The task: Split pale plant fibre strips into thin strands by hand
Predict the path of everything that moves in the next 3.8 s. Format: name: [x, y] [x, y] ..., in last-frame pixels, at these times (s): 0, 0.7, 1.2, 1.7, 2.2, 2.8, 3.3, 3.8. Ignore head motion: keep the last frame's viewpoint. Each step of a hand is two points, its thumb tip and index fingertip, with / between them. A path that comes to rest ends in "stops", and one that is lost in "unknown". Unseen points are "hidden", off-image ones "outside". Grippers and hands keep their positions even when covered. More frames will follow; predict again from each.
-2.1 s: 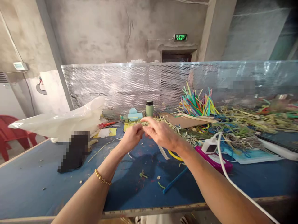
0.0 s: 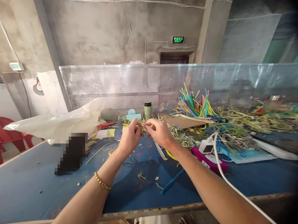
pale plant fibre strip bundle: [142, 128] [140, 130] [131, 146] [147, 145] [146, 144] [141, 143] stops
left hand: [140, 129]/[142, 129] [138, 127]/[140, 128] [131, 125]/[131, 126] [140, 128]/[139, 132] [139, 124]/[136, 128] [140, 125]/[139, 131] [142, 126]/[141, 128] [142, 126]/[141, 129]
right hand: [146, 126]/[144, 128] [143, 129]/[143, 132] [147, 133]/[148, 135] [149, 120]/[150, 122] [148, 121]/[147, 123] [145, 123]/[148, 127] [143, 123]/[145, 128] [148, 125]/[149, 129]

